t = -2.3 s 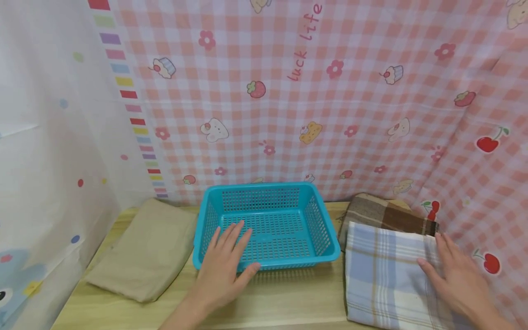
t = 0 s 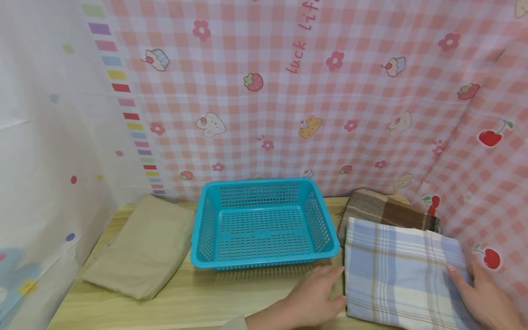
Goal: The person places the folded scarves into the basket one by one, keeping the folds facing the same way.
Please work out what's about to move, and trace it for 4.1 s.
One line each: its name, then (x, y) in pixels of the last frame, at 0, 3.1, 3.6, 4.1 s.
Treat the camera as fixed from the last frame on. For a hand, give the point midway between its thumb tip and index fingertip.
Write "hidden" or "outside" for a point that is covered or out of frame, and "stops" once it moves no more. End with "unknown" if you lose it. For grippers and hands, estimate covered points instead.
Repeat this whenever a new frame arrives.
blue and white plaid scarf: (406, 273) (410, 273) (417, 275) (422, 275)
left hand: (340, 276) (359, 265) unknown

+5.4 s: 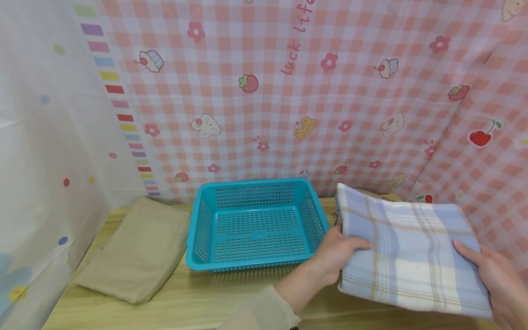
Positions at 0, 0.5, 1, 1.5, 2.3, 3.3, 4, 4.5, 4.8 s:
blue and white plaid scarf: (409, 253) (402, 249) (390, 240) (376, 231) (351, 219) (316, 214) (293, 215) (279, 217) (273, 220)
left hand: (362, 234) (351, 231) (342, 226) (329, 218) (304, 207) (273, 203) (254, 205) (241, 208) (235, 210)
right hand: (441, 237) (435, 233) (424, 226) (410, 214) (384, 199) (349, 190) (328, 193) (314, 194) (308, 196)

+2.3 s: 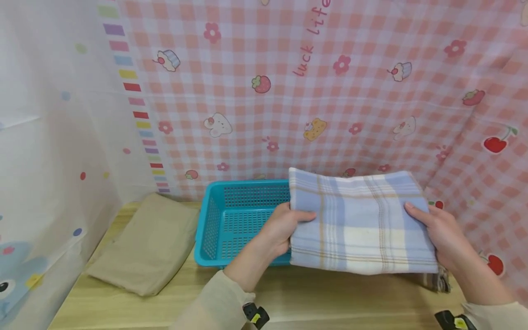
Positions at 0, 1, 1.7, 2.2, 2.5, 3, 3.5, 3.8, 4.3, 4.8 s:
blue and white plaid scarf: (360, 222) (324, 215) (301, 215) (287, 218) (280, 220) (275, 220) (273, 220) (272, 219) (269, 222) (269, 223)
left hand: (313, 208) (281, 203) (263, 205) (250, 207) (244, 208) (239, 210) (237, 210) (236, 210) (235, 213) (236, 216)
right hand: (394, 203) (359, 193) (337, 195) (323, 196) (316, 197) (310, 199) (307, 199) (306, 200) (305, 204) (305, 207)

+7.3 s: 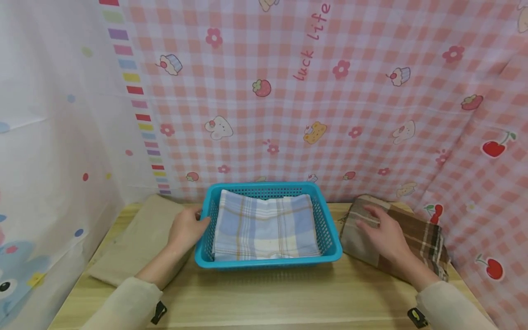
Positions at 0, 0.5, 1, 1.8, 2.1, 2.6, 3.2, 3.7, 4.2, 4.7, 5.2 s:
brown plaid scarf: (394, 241) (394, 241) (394, 241) (395, 241) (395, 241) (395, 242) (394, 246) (392, 250) (391, 255) (390, 259) (390, 262)
right hand: (354, 210) (356, 225) (357, 235) (359, 240) (364, 241) (366, 244) (364, 250) (362, 257) (362, 265) (362, 272) (363, 276)

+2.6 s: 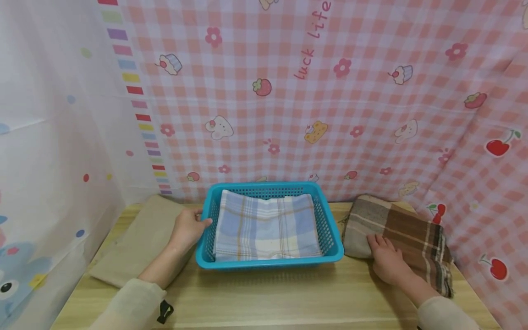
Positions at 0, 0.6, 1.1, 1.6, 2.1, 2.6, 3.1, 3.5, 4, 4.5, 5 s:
brown plaid scarf: (397, 242) (396, 246) (394, 250) (393, 255) (392, 259) (392, 263) (391, 266) (391, 269) (390, 274) (390, 281) (390, 284)
right hand: (367, 244) (366, 250) (364, 257) (363, 266) (364, 272) (365, 276) (367, 282) (366, 287) (358, 301) (356, 305) (357, 309)

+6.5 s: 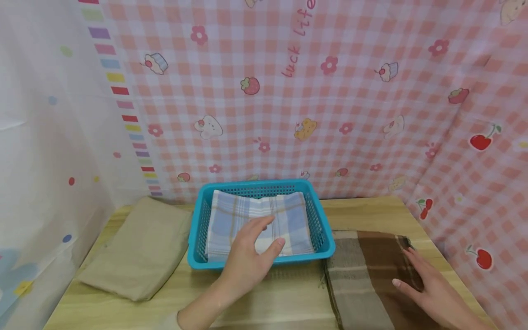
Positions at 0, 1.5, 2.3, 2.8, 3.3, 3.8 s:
left hand: (279, 225) (333, 272) (328, 272) (334, 274) (342, 272) (344, 270)
right hand: (391, 259) (415, 250) (414, 258) (406, 263) (397, 265) (399, 267)

